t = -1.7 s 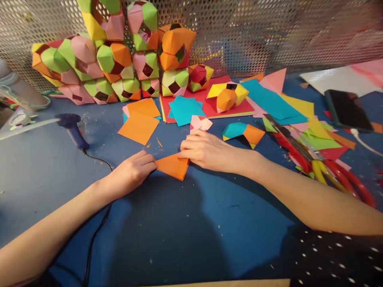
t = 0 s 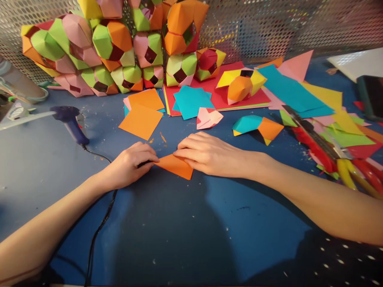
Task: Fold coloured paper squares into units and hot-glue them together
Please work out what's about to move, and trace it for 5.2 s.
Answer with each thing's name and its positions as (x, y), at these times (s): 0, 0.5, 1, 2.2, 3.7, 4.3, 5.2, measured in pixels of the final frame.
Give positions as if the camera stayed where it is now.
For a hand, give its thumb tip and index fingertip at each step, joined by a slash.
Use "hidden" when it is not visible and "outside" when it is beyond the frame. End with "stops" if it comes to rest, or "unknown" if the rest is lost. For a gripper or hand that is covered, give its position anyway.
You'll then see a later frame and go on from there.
orange paper square: (177, 166) (176, 165) (176, 165) (180, 167) (180, 163) (167, 164) (167, 164)
left hand: (154, 163)/(162, 165) (154, 161)/(161, 163) (151, 160)/(157, 166) (166, 166)/(170, 167) (156, 155)/(157, 156) (177, 185)/(170, 189) (178, 183)/(173, 189)
right hand: (186, 158)/(177, 158) (186, 157)/(177, 157) (186, 158)/(176, 157) (185, 158)/(174, 155) (201, 145)/(190, 148) (177, 185)/(174, 188) (180, 178)/(180, 186)

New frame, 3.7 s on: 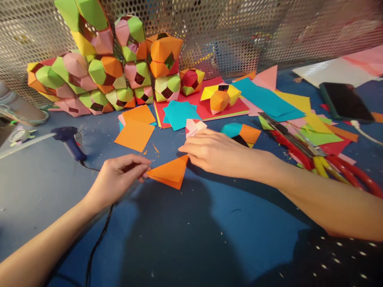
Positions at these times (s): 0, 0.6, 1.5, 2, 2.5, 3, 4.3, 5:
orange paper square: (171, 172) (164, 180) stops
left hand: (149, 167)/(151, 168) (168, 194)/(163, 198) (170, 191)/(166, 198) (163, 186)/(162, 195) (166, 195)/(174, 208) (168, 211)/(176, 219) (165, 201)/(170, 209) (165, 205)/(172, 205)
right hand: (190, 155)/(182, 157) (167, 193)/(165, 197) (172, 186)/(172, 194) (165, 191)/(163, 189) (161, 193)/(165, 199) (161, 204)/(166, 210) (164, 200)/(167, 201) (164, 194)/(170, 197)

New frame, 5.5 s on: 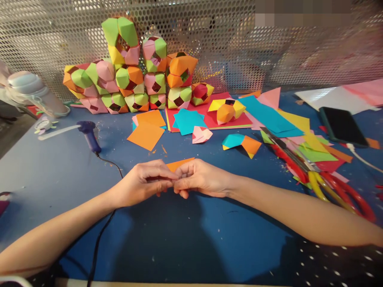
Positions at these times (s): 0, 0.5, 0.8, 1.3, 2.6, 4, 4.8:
left hand: (172, 186)/(180, 183) (175, 199)/(179, 204) (178, 197)/(179, 205) (179, 209)/(182, 212) (172, 203)/(171, 206) (173, 176)/(166, 178) (162, 175)/(167, 176)
right hand: (173, 189)/(174, 188) (175, 209)/(177, 206) (174, 209)/(174, 207) (180, 217)/(177, 215) (175, 205)/(177, 203) (173, 181)/(171, 184) (273, 132)/(279, 142)

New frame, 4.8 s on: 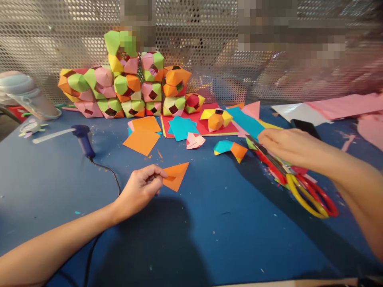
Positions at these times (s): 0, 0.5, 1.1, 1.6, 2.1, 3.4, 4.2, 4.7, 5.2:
orange paper square: (175, 175) (175, 175) (175, 175) (171, 177) (174, 177) (171, 179) (169, 184) stops
left hand: (160, 179)/(165, 181) (150, 165)/(151, 179) (165, 179)/(170, 169) (167, 185)/(167, 186) (158, 172)/(162, 174) (151, 172)/(155, 175) stops
right hand: (257, 140)/(263, 149) (287, 130)/(284, 136) (191, 131)/(189, 135) (168, 158)/(167, 159) (184, 156)/(179, 152) (183, 173)/(173, 163) (181, 180)/(175, 183) (179, 185)/(175, 186) (180, 186)/(175, 188)

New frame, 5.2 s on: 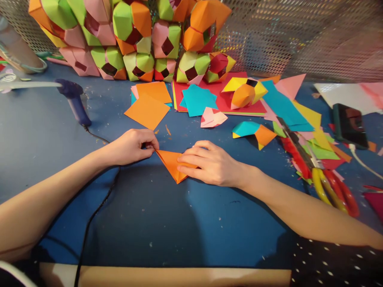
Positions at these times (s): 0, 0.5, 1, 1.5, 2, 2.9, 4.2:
left hand: (152, 149)/(157, 153) (153, 150)/(157, 153) (152, 150)/(156, 153) (152, 150)/(157, 153) (153, 146)/(160, 148) (175, 174)/(165, 168) (186, 203)/(180, 189)
right hand: (187, 168)/(181, 169) (186, 171)/(180, 172) (185, 172)/(180, 175) (188, 179)/(180, 175) (188, 182)/(185, 181) (191, 188)/(185, 185) (185, 165)/(174, 158)

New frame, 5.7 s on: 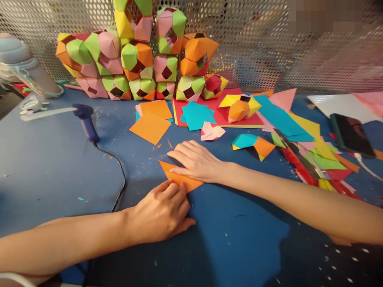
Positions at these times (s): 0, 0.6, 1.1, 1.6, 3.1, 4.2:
orange paper square: (180, 178) (183, 178) (184, 175) (194, 174) (182, 146) (172, 148)
left hand: (193, 222)/(182, 206) (192, 219)/(183, 203) (185, 197)/(185, 192) (178, 168)/(172, 178) (179, 167)/(181, 167) (171, 158)/(175, 158)
right hand: (171, 170)/(170, 156) (170, 170)/(169, 148) (203, 178)/(201, 174) (202, 156)/(201, 149) (191, 144)/(194, 151) (188, 147)/(188, 154)

